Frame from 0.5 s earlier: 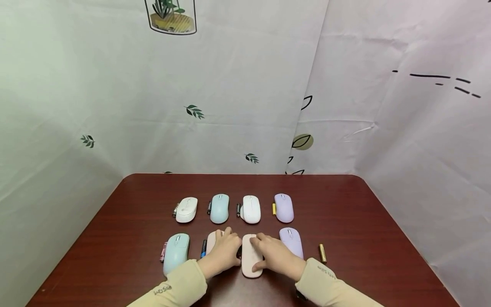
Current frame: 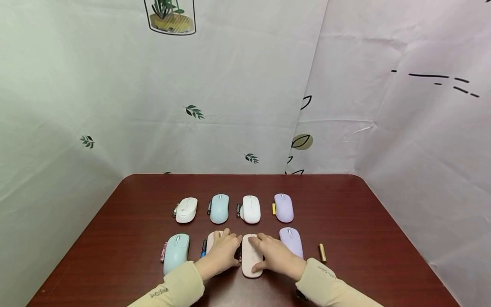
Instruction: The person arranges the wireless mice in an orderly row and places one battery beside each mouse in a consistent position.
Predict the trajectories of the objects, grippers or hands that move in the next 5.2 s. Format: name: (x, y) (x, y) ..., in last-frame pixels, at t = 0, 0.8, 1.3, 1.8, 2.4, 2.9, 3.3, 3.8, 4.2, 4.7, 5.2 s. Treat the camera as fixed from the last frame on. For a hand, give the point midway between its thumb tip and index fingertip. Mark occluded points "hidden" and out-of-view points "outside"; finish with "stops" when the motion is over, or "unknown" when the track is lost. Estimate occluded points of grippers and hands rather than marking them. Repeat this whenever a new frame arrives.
left hand: (237, 254) (240, 244) (273, 246) (309, 258) (332, 268) (326, 270) stops
right hand: (247, 257) (267, 234) (289, 217) (305, 212) (324, 212) (323, 214) (319, 218) (315, 219) (310, 221) (310, 221) (305, 223)

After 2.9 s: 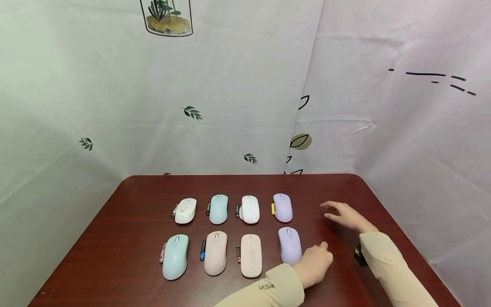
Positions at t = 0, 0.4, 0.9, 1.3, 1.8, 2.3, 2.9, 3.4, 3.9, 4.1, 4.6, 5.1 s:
gold battery: hidden hidden hidden hidden hidden hidden (288, 232) hidden hidden hidden hidden (278, 252)
right hand: (322, 213) (318, 217) (314, 219) (309, 220) (309, 220) (304, 223) (291, 231) (283, 244) stops

